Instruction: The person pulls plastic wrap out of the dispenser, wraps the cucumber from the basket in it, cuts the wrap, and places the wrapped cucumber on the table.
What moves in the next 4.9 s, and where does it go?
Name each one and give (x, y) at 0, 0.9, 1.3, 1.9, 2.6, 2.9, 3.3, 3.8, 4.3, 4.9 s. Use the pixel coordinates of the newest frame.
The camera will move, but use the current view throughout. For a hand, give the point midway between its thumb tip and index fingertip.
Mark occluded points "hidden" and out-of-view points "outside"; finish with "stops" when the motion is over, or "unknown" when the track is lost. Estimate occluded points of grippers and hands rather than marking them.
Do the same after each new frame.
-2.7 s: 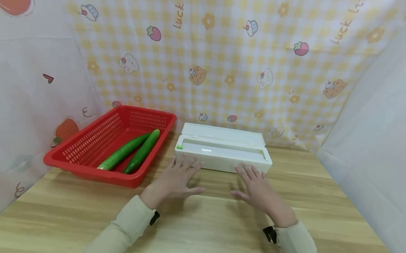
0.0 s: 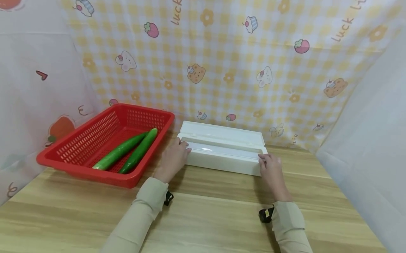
left hand: (186, 148) (187, 146) (186, 145) (186, 145) (186, 143) (187, 142) (187, 140) (187, 143) (187, 142) (187, 136)
right hand: (258, 158) (258, 159) (256, 158) (257, 157) (258, 156) (259, 154) (259, 152) (257, 155) (257, 153) (263, 148)

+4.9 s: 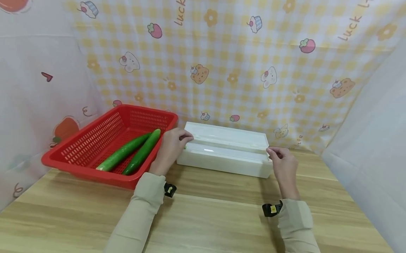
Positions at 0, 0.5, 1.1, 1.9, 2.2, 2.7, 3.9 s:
clear plastic wrap: (228, 148) (229, 145) (232, 143) (233, 141) (233, 141) (234, 140) (238, 140)
left hand: (191, 137) (191, 131) (191, 126) (190, 121) (190, 120) stops
right hand: (267, 150) (273, 144) (279, 140) (285, 137) (287, 135) (291, 134) (301, 136)

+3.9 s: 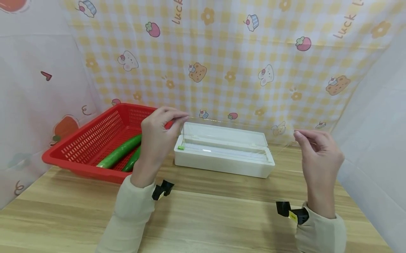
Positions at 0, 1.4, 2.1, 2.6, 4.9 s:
clear plastic wrap: (235, 137) (241, 160) (228, 188) (225, 193) (220, 197)
left hand: (186, 116) (200, 163) (177, 209) (171, 226) (160, 235)
right hand: (296, 132) (306, 167) (285, 223) (272, 241) outside

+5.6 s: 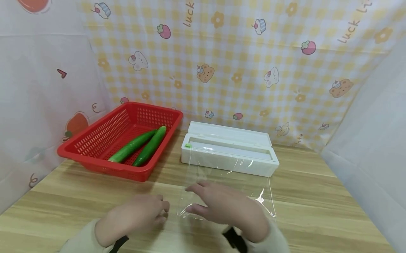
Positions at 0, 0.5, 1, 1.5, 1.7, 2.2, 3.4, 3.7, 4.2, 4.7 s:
green cucumber: (151, 147) (151, 147) (151, 147) (151, 147) (151, 147) (150, 147) (149, 143) (143, 141) (145, 120) (154, 114)
left hand: (162, 222) (147, 203) (135, 163) (139, 153) (139, 150) (145, 152) (146, 146) (140, 142) (137, 122) (142, 123)
right hand: (183, 202) (152, 183) (147, 182) stops

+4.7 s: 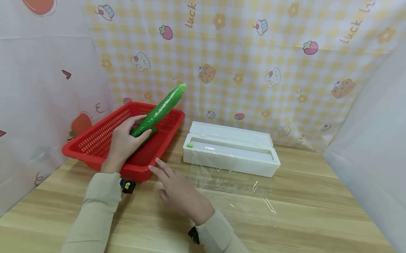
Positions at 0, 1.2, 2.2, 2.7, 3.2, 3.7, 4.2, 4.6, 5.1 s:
green cucumber: (156, 115) (222, 148) (228, 195) (230, 198) stops
left hand: (144, 124) (202, 154) (206, 195) (206, 197) (208, 197) (208, 196) (206, 194) (206, 191) (206, 190)

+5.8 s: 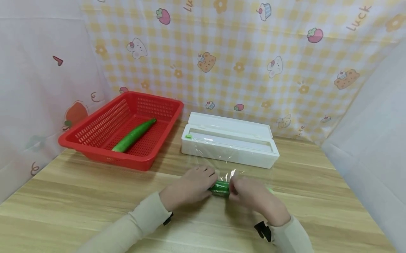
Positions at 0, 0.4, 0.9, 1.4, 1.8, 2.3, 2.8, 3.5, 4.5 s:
left hand: (211, 188) (208, 186) (208, 183) (207, 178) (206, 177) (206, 174) (200, 176) (221, 183) (221, 184)
right hand: (231, 195) (245, 192) (257, 191) (261, 186) (261, 185) (258, 182) (255, 185) (255, 185) (236, 187)

